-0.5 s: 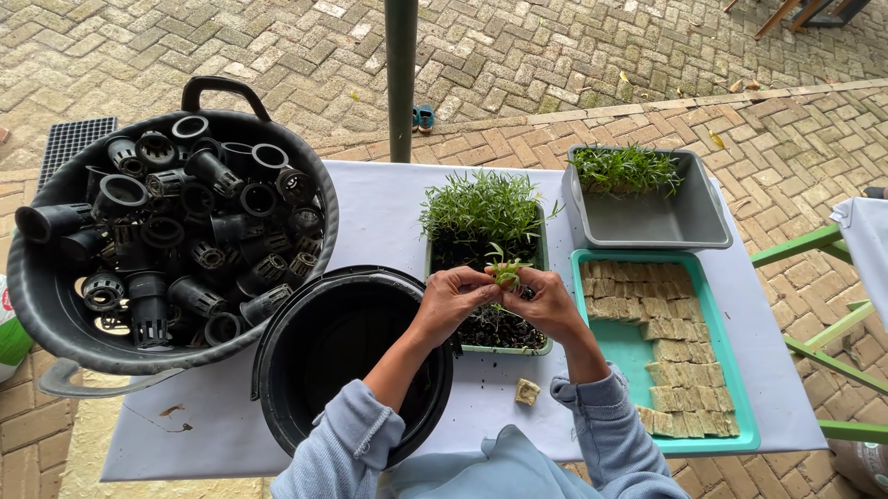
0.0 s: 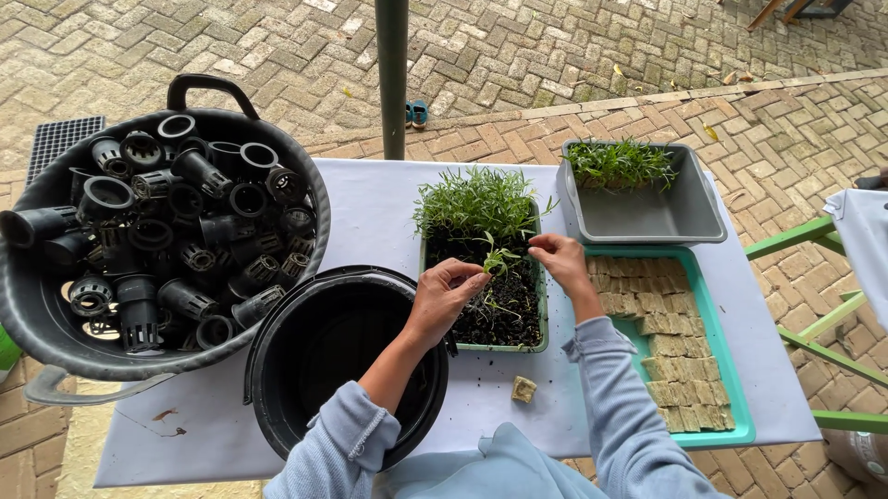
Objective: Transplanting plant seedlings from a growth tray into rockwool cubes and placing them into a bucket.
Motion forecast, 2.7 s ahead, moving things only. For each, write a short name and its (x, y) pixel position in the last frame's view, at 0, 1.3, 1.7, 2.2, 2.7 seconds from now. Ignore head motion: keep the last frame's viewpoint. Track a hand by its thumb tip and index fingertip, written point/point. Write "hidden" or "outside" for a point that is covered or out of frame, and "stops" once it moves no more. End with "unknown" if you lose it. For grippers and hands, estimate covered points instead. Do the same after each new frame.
single green seedling: hidden (529, 268) (520, 285) hidden hidden
right hand: (532, 246)/(533, 237) (534, 270)/(530, 263) (510, 296)/(507, 287) (503, 291)/(504, 268) (501, 295)/(505, 266)

